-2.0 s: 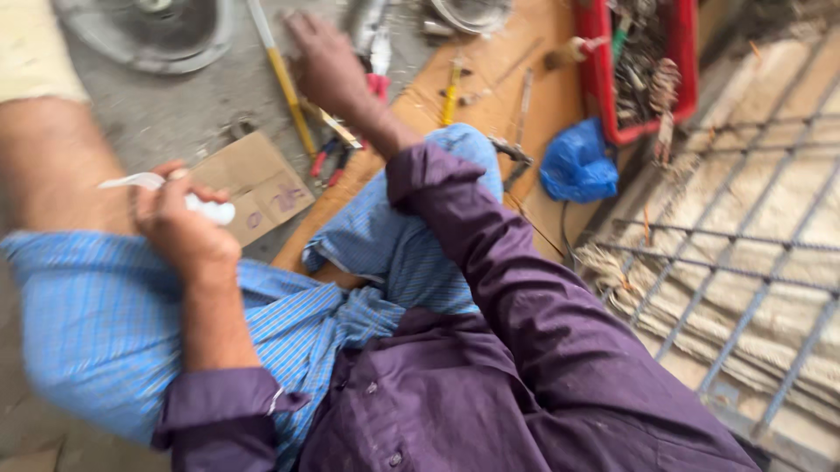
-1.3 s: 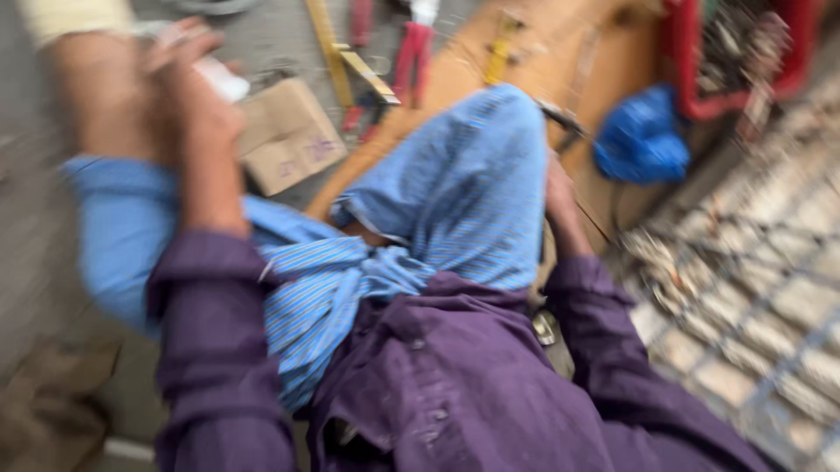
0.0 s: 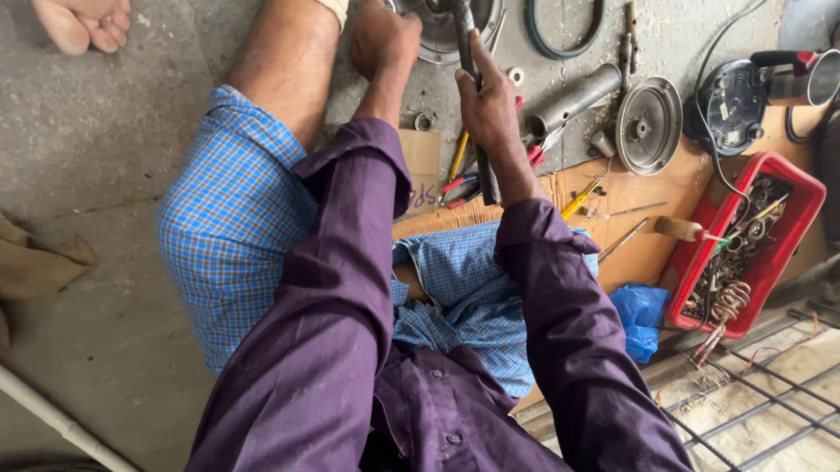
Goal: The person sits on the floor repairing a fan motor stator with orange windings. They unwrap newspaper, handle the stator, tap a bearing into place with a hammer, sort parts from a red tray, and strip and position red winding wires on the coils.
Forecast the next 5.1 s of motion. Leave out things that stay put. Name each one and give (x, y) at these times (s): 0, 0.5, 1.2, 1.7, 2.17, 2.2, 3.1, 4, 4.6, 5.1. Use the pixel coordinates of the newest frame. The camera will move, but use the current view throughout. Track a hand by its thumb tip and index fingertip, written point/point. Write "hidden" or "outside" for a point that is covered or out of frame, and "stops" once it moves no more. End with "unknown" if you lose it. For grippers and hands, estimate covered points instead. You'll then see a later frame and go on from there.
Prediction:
white capacitor with wires: hidden hidden hidden hidden hidden hidden (338, 69) (419, 199) (424, 196) (509, 154)
hammer with metal handle: (475, 81) (476, 74) (469, 75) (484, 66) (465, 58) (466, 57) (554, 161) (579, 203) stops
right hand: (462, 65)/(483, 19) (462, 51)/(484, 5) (462, 34)/outside (469, 40)/(484, 10) (452, 46)/(468, 1) (450, 49)/(466, 4) (503, 152)/(527, 113) (485, 172)/(504, 133) (427, 214)/(438, 189) (501, 156)/(516, 156)

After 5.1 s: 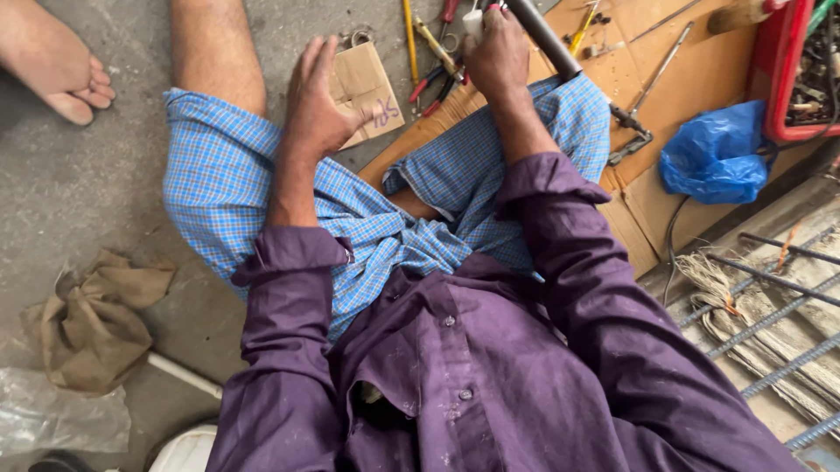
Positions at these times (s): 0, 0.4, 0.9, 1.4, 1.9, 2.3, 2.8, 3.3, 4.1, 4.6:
white capacitor with wires: (474, 22) (453, 20) (457, 33) stops
small cardboard box: (361, 94) (354, 96) (349, 97) (349, 103) (358, 105) (366, 100) (347, 104) (359, 113) (345, 102) (357, 100)
left hand: (380, 112)/(330, 39) (353, 83)/(307, 54) (331, 73)/(301, 60) (314, 94)/(289, 70) (305, 102)/(294, 74) (319, 98)/(315, 81) (317, 66)/(309, 73) (319, 59)/(310, 67) (327, 71)/(317, 73) (323, 77)/(319, 80)
right hand: (465, 28)/(479, 19) (434, 57)/(443, 20) (371, 134)/(383, 81) (357, 139)/(357, 92) (382, 95)/(378, 35) (412, 77)/(432, 39) (362, 126)/(382, 77) (414, 126)/(418, 112) (357, 134)/(369, 52) (370, 122)/(367, 53)

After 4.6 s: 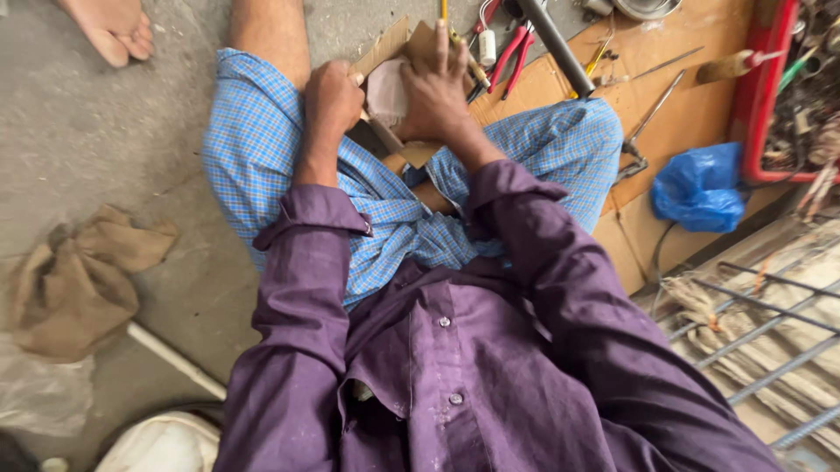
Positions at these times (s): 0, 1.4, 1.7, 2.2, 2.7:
small cardboard box: (398, 89) (13, 150) (29, 168) stops
newspaper wrapping sheet: (387, 89) (509, 64) (405, 94) (387, 98) (398, 92)
left hand: (357, 72)/(352, 75) outside (318, 144)/(306, 113) (376, 120)/(369, 81) (389, 127)/(384, 90)
right hand: (397, 119)/(403, 56) (542, 30)/(520, 34) (424, 65)/(428, 62) (389, 115)/(386, 66) (425, 55)/(434, 46)

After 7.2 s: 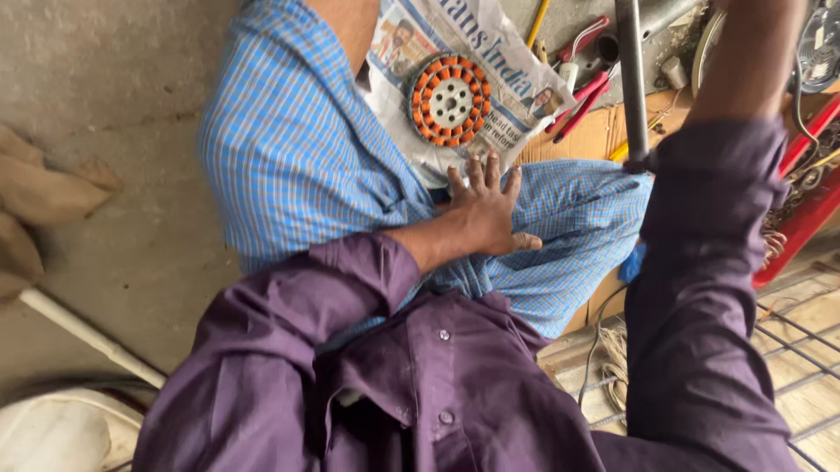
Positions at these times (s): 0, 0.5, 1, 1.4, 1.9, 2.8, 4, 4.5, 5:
dark metal rotor ring: hidden (454, 87) (446, 90) (445, 92) (439, 91) (436, 101) stops
left hand: (537, 244)/(512, 164) (512, 280)/(505, 197) (508, 282)/(504, 196) (511, 279)/(504, 194) (511, 274)/(504, 193) (509, 272)/(502, 193) (516, 265)/(504, 188) (513, 271)/(501, 191) (500, 270)/(494, 197)

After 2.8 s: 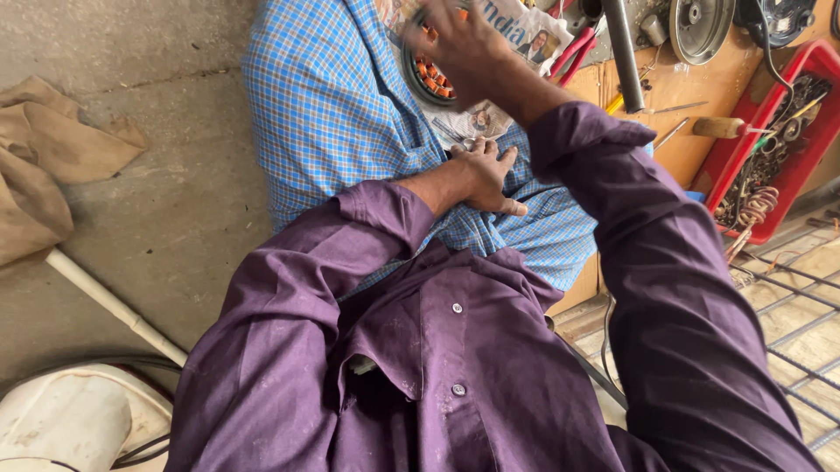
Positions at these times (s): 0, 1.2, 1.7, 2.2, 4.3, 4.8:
newspaper wrapping sheet: (483, 55) (483, 55) (483, 55) (483, 55) (483, 55) (453, 46)
left hand: (525, 216)/(511, 146) (531, 208)/(512, 143) (529, 213)/(509, 146) (516, 217)/(503, 153) (449, 114)/(439, 18) (453, 79)/(423, 1)
right hand: (459, 99)/(408, 28) (443, 106)/(419, 7) (424, 110)/outside (425, 107)/(460, 2) unknown

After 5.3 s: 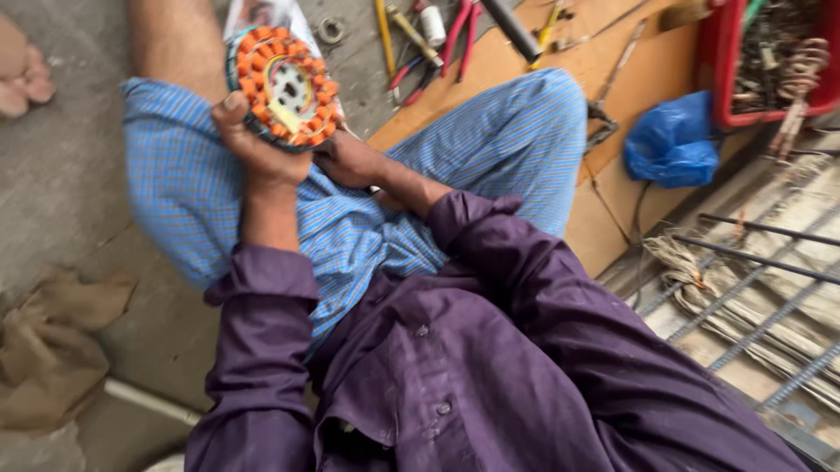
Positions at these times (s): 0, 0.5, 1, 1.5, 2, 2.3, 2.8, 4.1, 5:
newspaper wrapping sheet: (269, 18) (263, 63) stops
stator with orange windings: (285, 88) (275, 62) (301, 83) (381, 106) (374, 112) (368, 96) (375, 101) (327, 75) (336, 80)
brass-coloured motor shaft: (415, 37) (415, 37) (418, 18) (424, 41) (396, 36) (397, 28) (393, 30) hidden (317, 72)
left hand: (235, 99)/(275, 49) (227, 69)/(277, 27) (246, 72)/(300, 34) (353, 105)/(361, 85) (362, 93)/(341, 51) (343, 84)/(336, 54) (319, 75)/(336, 73) (261, 66)/(283, 55) (311, 80)/(335, 80)
right hand: (301, 159)/(280, 135) (373, 141)/(357, 130) (413, 25)/(414, 16) (413, 53)/(398, 56) (383, 55)/(388, 64) (380, 44)/(377, 50) (385, 50)/(383, 60) (366, 115)/(355, 107) (365, 99)/(368, 68)

